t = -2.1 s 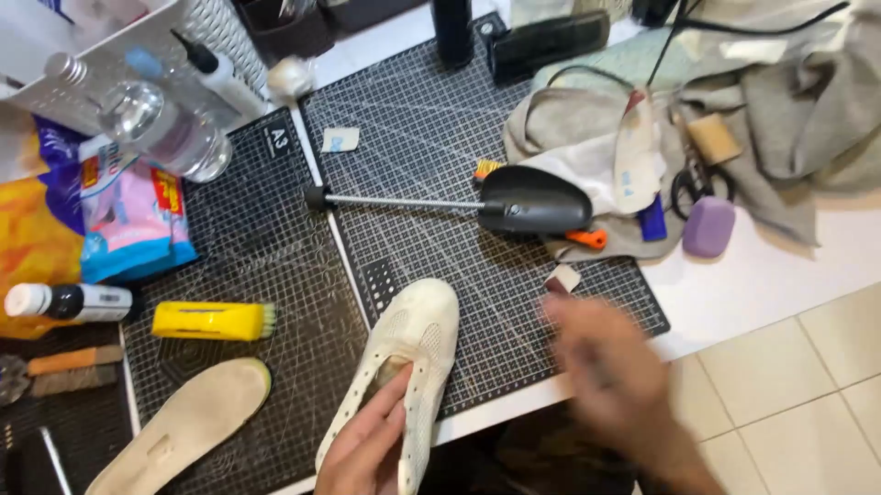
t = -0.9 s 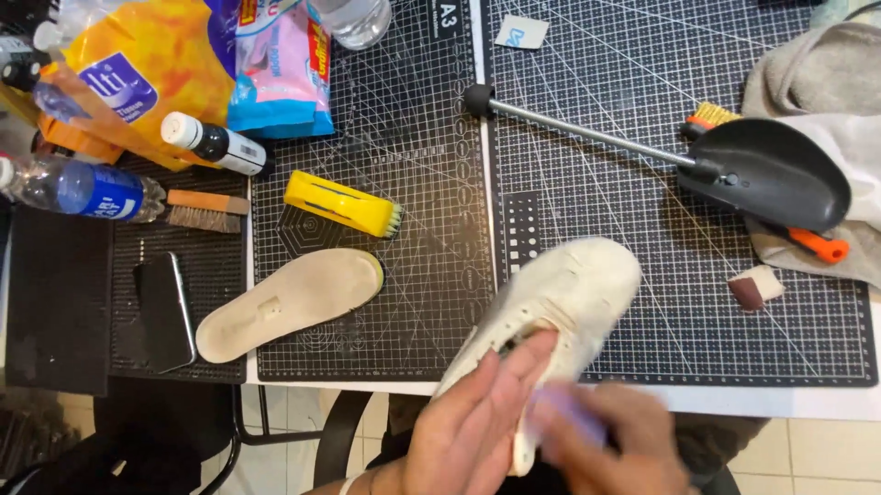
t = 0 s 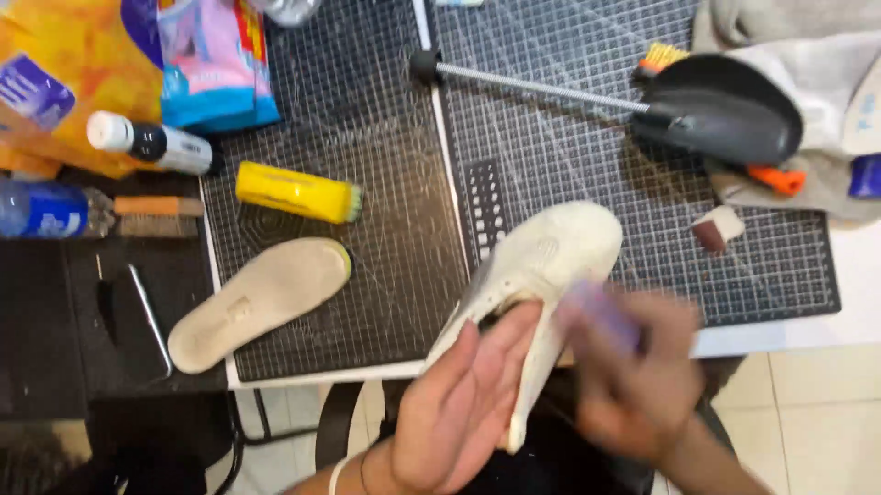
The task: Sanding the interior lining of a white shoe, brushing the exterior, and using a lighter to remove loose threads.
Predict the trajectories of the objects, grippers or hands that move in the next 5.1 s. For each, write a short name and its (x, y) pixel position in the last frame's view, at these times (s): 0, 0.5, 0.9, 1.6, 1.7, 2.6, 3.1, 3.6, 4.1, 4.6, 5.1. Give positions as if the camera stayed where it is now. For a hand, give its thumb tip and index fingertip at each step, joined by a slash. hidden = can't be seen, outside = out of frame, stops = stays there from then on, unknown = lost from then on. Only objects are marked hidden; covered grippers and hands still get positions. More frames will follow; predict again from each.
white shoe: (537, 289) (551, 286) (556, 298) (553, 308) (559, 292) (558, 266) (561, 262) (570, 262) (581, 256) (585, 259) (588, 262)
purple sanding block: (603, 316) (623, 309) (567, 399) (708, 340) (663, 338) (612, 317) (621, 295) (594, 361) (582, 375) (615, 317) (591, 346)
left hand: (468, 323)/(553, 304) (480, 325)/(565, 306) (489, 330)/(583, 327) (497, 347)/(583, 315) (503, 335)/(596, 304) (496, 292)/(583, 278) (505, 294)/(597, 278) (496, 280)/(598, 274) (499, 274)/(607, 266) (496, 270)/(598, 268) (498, 267)/(612, 263)
right hand: (560, 352)/(561, 337) (579, 338)/(584, 323) (544, 385)/(538, 371) (739, 320)/(704, 297) (707, 309)/(677, 289) (595, 290)/(599, 298) (609, 278)/(615, 296) (587, 328)/(585, 335) (582, 330)/(585, 335) (600, 298)/(597, 311) (571, 333)/(568, 347)

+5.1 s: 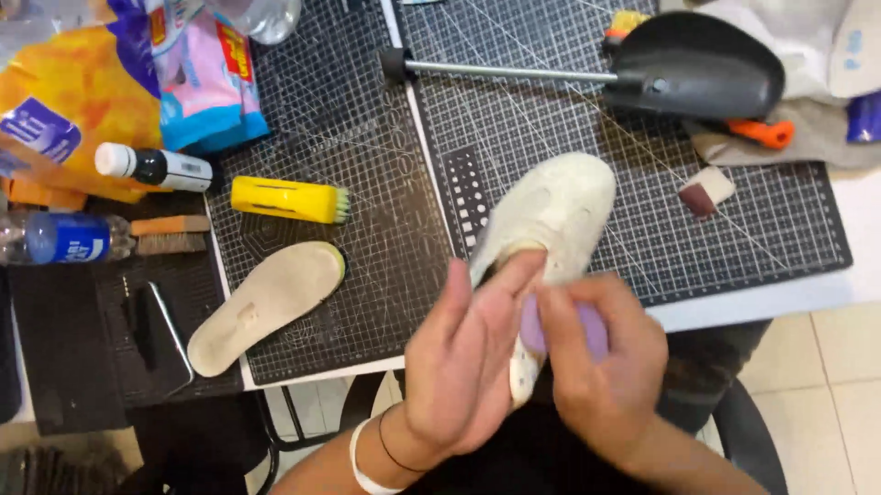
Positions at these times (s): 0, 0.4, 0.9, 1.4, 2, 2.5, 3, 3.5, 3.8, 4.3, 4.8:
white shoe: (544, 241) (539, 230) (535, 221) (541, 266) (520, 254) (502, 253) (489, 245) (483, 244) (474, 241) (488, 248) (485, 252)
purple sanding block: (564, 327) (551, 351) (566, 292) (615, 308) (533, 411) (517, 398) (479, 409) (521, 392) (510, 361) (525, 353) (507, 390)
left hand: (451, 253)/(574, 241) (434, 244)/(561, 233) (441, 232)/(561, 223) (575, 447)/(536, 323) (510, 390)/(533, 317) (478, 385)/(500, 282) (434, 384)/(473, 272) (449, 381)/(475, 279) (450, 383)/(468, 257) (473, 387)/(486, 273) (460, 387)/(478, 275)
right hand: (547, 317)/(546, 331) (540, 318)/(542, 333) (554, 285)/(563, 303) (597, 336)/(606, 276) (491, 423)/(518, 348) (482, 422)/(497, 339) (490, 388)/(478, 349) (502, 419)/(518, 331) (485, 375)/(501, 302) (499, 366)/(512, 293) (486, 392)/(513, 325)

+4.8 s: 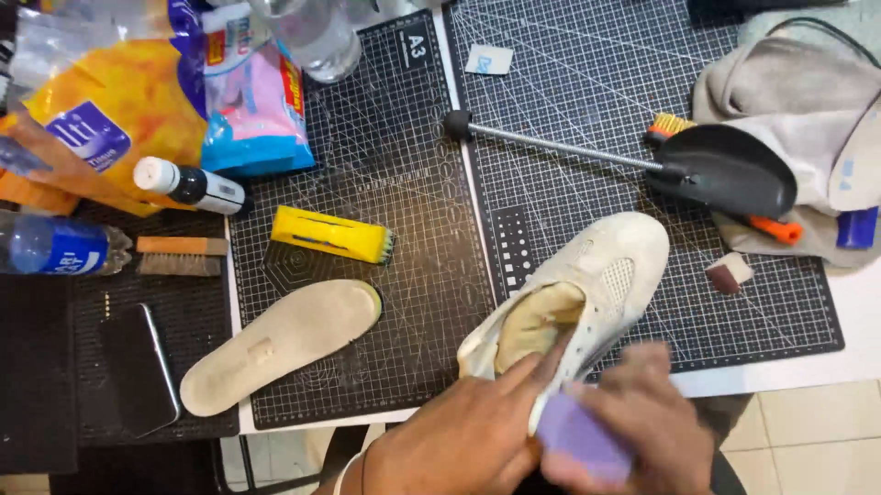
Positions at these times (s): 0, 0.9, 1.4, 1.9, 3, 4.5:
white shoe: (575, 302) (591, 288) (598, 304) (601, 301) (624, 315) (518, 269)
purple sanding block: (584, 439) (650, 350) (679, 418) (664, 375) (667, 417) hidden
small brown and white sandpaper piece: (728, 272) (728, 272) (728, 272) (728, 272) (728, 272) (671, 308)
left hand: (546, 434)/(570, 325) (573, 422)/(596, 372) (575, 421)/(596, 383) (575, 423)/(592, 380) (598, 431)/(614, 356) (495, 372)/(494, 330)
right hand: (559, 440)/(588, 374) (581, 370)/(606, 304) (618, 391)/(595, 375) (628, 366)/(628, 372) (635, 389)/(610, 372) (652, 326)/(647, 287)

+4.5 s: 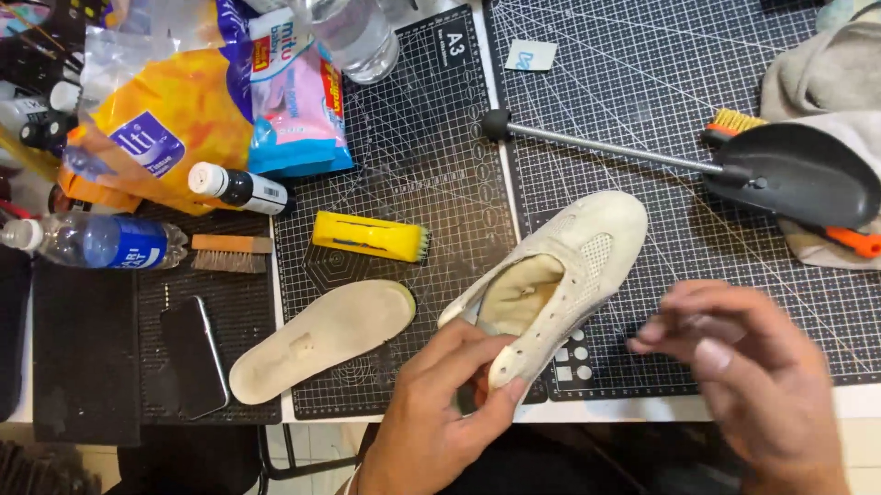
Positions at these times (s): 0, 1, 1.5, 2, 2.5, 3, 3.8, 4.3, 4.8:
white shoe: (548, 282) (571, 296) (536, 320) (538, 310) (549, 309) (554, 310) (566, 316) (573, 316) (579, 305)
orange and black wire brush: (819, 230) (819, 230) (809, 201) (771, 330) (567, 398) (585, 410) (587, 388) (575, 408) (621, 349)
small brown and white sandpaper piece: (716, 329) (698, 307) (690, 297) stops
white wipe cloth: (847, 127) (847, 127) (847, 127) (857, 204) (856, 214) stops
left hand: (520, 385)/(521, 343) (548, 396)/(565, 358) (511, 404)/(524, 360) (516, 413)/(531, 368) (500, 435)/(532, 354) (510, 416)/(541, 358) (518, 425)/(543, 368) (504, 435)/(539, 367) (512, 417)/(542, 358)
right hand: (693, 348)/(689, 306) (730, 324)/(727, 285) (818, 234)/(827, 199) (763, 368)/(777, 309) (547, 455)/(610, 382) (547, 470)/(615, 402) (543, 447)/(634, 398) (543, 461)/(618, 412) (534, 447)/(628, 399)

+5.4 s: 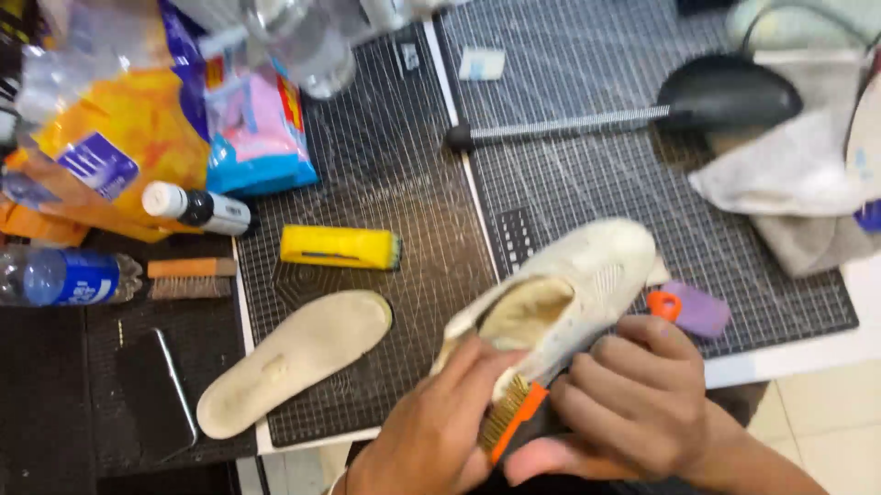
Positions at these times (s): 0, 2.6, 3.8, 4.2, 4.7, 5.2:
white shoe: (557, 296) (473, 307) (488, 298) (502, 292) (545, 303) (518, 279)
purple sanding block: (697, 311) (697, 311) (697, 311) (697, 311) (688, 330) (683, 341)
orange and black wire brush: (557, 392) hidden (730, 280) stops
left hand: (495, 409)/(521, 346) (468, 395)/(466, 347) (491, 407)/(481, 347) (521, 360)/(509, 372) (529, 369)/(527, 308) (529, 350)/(488, 278)

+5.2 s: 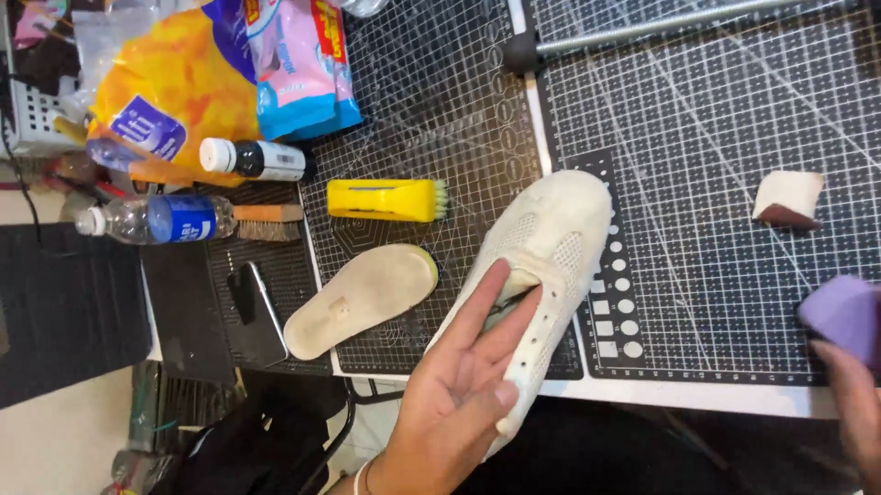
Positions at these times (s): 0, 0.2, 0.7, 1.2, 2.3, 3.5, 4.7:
white shoe: (534, 282) (531, 286) (506, 291) (518, 278) (525, 299) (517, 312) (587, 365)
purple sanding block: (826, 345) (826, 345) (552, 378) (575, 308) (594, 325) (536, 442) (663, 485)
left hand: (519, 387)/(504, 270) (516, 403)/(504, 266) (501, 419)/(480, 266) (511, 428)/(473, 267) (519, 454)/(471, 284) (457, 490)/(451, 267) (564, 415)/(625, 378)

